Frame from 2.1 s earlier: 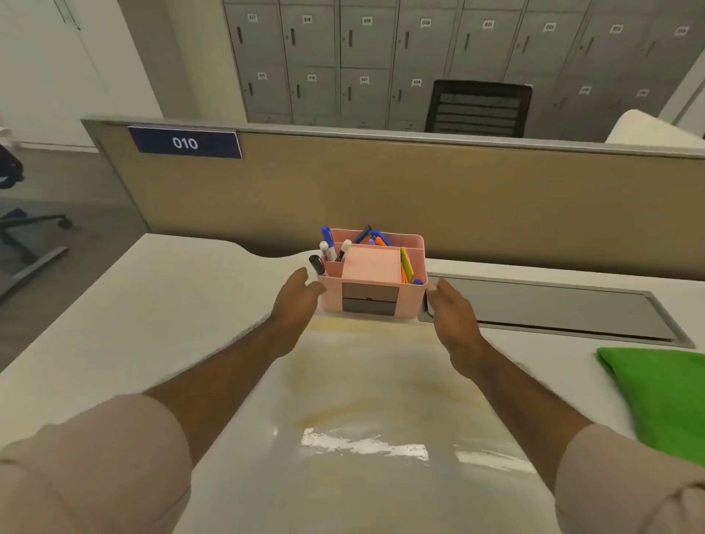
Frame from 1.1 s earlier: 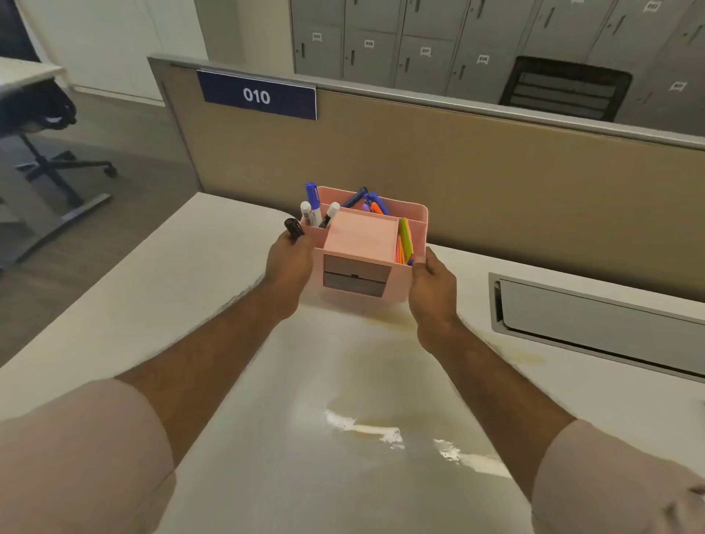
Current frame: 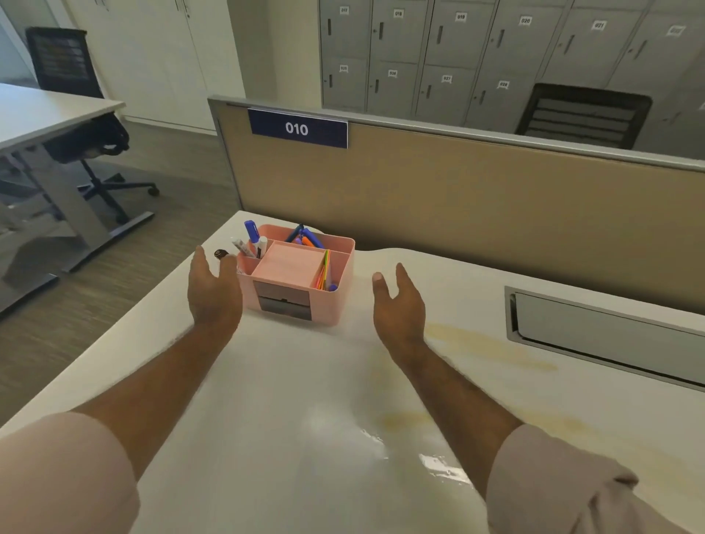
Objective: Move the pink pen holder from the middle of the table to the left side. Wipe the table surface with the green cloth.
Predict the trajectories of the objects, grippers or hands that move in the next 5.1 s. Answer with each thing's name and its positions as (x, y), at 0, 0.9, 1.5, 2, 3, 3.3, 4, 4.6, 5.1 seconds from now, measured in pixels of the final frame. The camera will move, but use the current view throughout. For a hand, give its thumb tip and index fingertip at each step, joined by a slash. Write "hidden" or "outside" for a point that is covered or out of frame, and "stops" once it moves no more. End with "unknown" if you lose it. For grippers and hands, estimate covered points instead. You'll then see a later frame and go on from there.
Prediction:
green cloth with black edging: outside outside outside outside (503, 338) (538, 315) (483, 294) (424, 349) (427, 354)
left hand: (233, 255)/(214, 246) outside/(695, 334) outside outside (483, 333)/(487, 324) (561, 349)/(542, 313) (469, 303)/(480, 283) (421, 336)/(416, 327) (415, 316)/(410, 296)
right hand: (385, 273)/(406, 263) outside outside outside (571, 306)/(554, 284) (614, 278)/(587, 261) (543, 271)/(533, 259) (462, 324)/(459, 313) (418, 318)/(416, 298)

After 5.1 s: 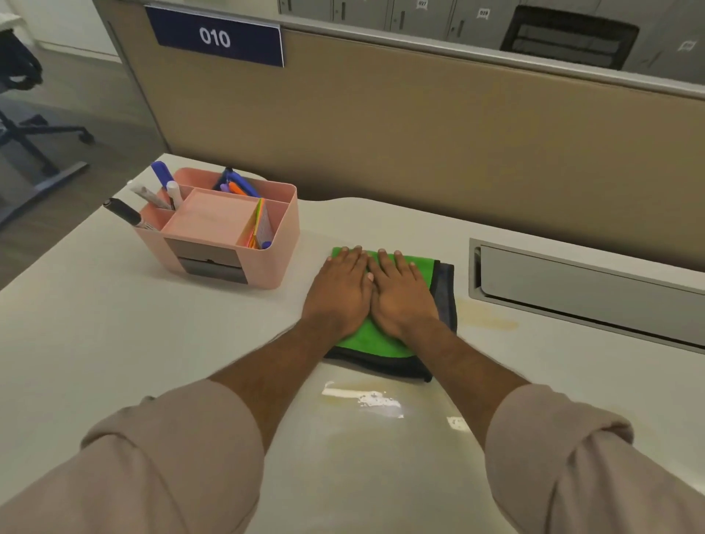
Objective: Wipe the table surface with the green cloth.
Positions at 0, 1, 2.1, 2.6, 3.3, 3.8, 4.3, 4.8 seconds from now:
green cloth with black edging: (386, 314) (354, 387) (511, 370) (610, 396) (700, 483) outside outside (499, 455)
left hand: (367, 274)/(364, 252) (335, 339)/(326, 303) (508, 326)/(497, 293) (605, 350)/(585, 314) outside/(671, 388) outside/(691, 459) (647, 481)/(622, 422) (484, 404)/(474, 359)
right hand: (371, 277)/(370, 254) (339, 344)/(341, 309) (506, 329)/(504, 299) (601, 353)/(593, 320) (695, 439)/(686, 399) outside (653, 484)/(658, 440) (493, 410)/(506, 369)

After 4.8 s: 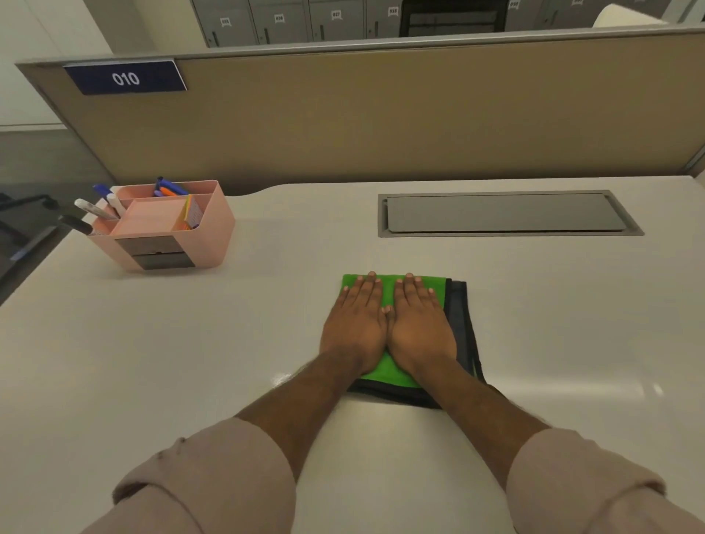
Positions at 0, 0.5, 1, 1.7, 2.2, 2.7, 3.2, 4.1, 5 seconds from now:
green cloth with black edging: (405, 339) (290, 348) (226, 404) (259, 501) (387, 498) (574, 473) outside outside outside
left hand: (384, 303)/(376, 275) (288, 313)/(282, 286) (237, 352)/(231, 322) (256, 409)/(243, 370) (345, 403)/(323, 365) (499, 379)/(471, 340) (624, 424)/(585, 375) (494, 519)/(469, 449) (255, 443)/(241, 394)
right hand: (391, 305)/(402, 277) (294, 312)/(308, 284) (244, 352)/(259, 318) (264, 410)/(271, 365) (353, 404)/(353, 360) (506, 380)/(500, 341) (628, 424)/(619, 378) (501, 515)/(501, 450) (264, 442)/(268, 393)

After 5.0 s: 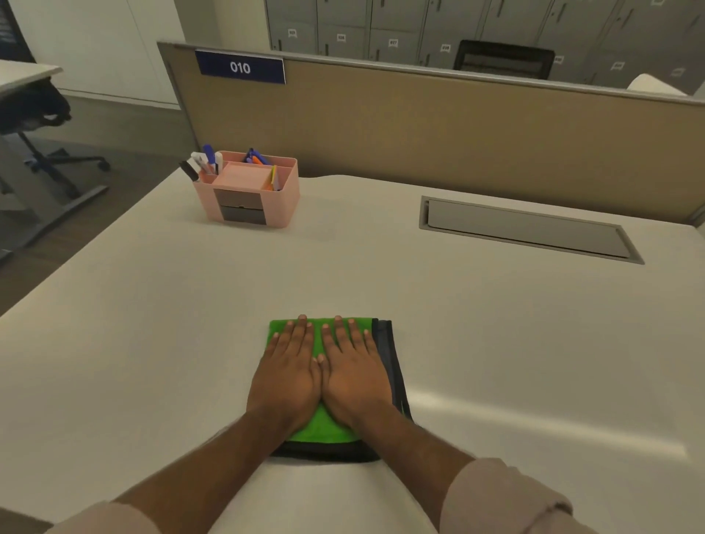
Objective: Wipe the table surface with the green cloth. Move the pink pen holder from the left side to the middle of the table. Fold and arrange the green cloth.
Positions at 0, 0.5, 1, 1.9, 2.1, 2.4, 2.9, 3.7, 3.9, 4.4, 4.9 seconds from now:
pink pen holder: (247, 190) (247, 190) (247, 190) (247, 190) (249, 187) (272, 175) (366, 172) (384, 189) stops
green cloth with black edging: (333, 389) (407, 323) (419, 308) (405, 243) stops
left hand: (316, 351)/(307, 316) (401, 305)/(393, 277) (412, 298)/(403, 268) (210, 183)/(190, 191) (202, 181)/(200, 188) (226, 172)/(227, 174) (328, 168)/(334, 174) (347, 183)/(350, 189) (348, 182)/(350, 190) (363, 209)/(353, 200) (385, 305)/(374, 285)
right hand: (323, 352)/(326, 320) (405, 309)/(411, 283) (421, 303)/(432, 281) (275, 185)/(282, 191) (277, 181)/(280, 190) (304, 169)/(305, 180) (407, 170)/(395, 177) (423, 184)/(414, 191) (422, 184)/(414, 191) (446, 219)/(444, 232) (478, 320)/(481, 319)

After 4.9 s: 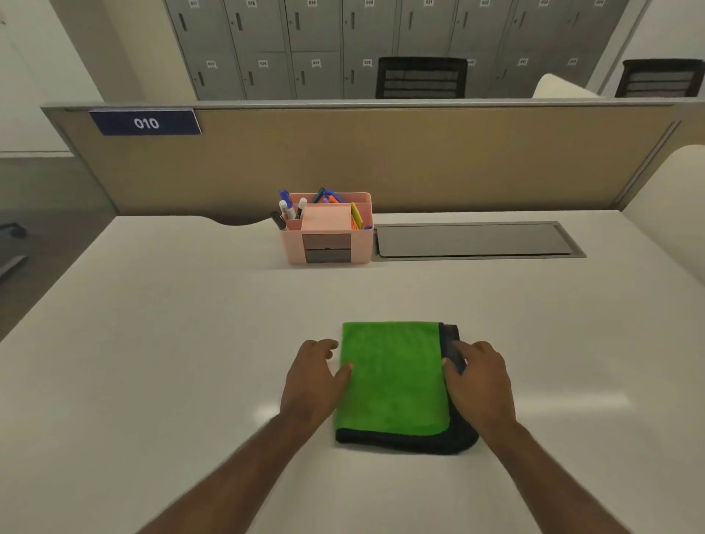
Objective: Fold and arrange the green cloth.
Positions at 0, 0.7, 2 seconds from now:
green cloth with black edging: (402, 386) (406, 385) (587, 286)
left hand: (350, 364)/(335, 341) (372, 387)/(362, 389) (562, 287)/(548, 285)
right hand: (448, 361)/(451, 357) (461, 386)/(452, 387) (628, 290)/(621, 291)

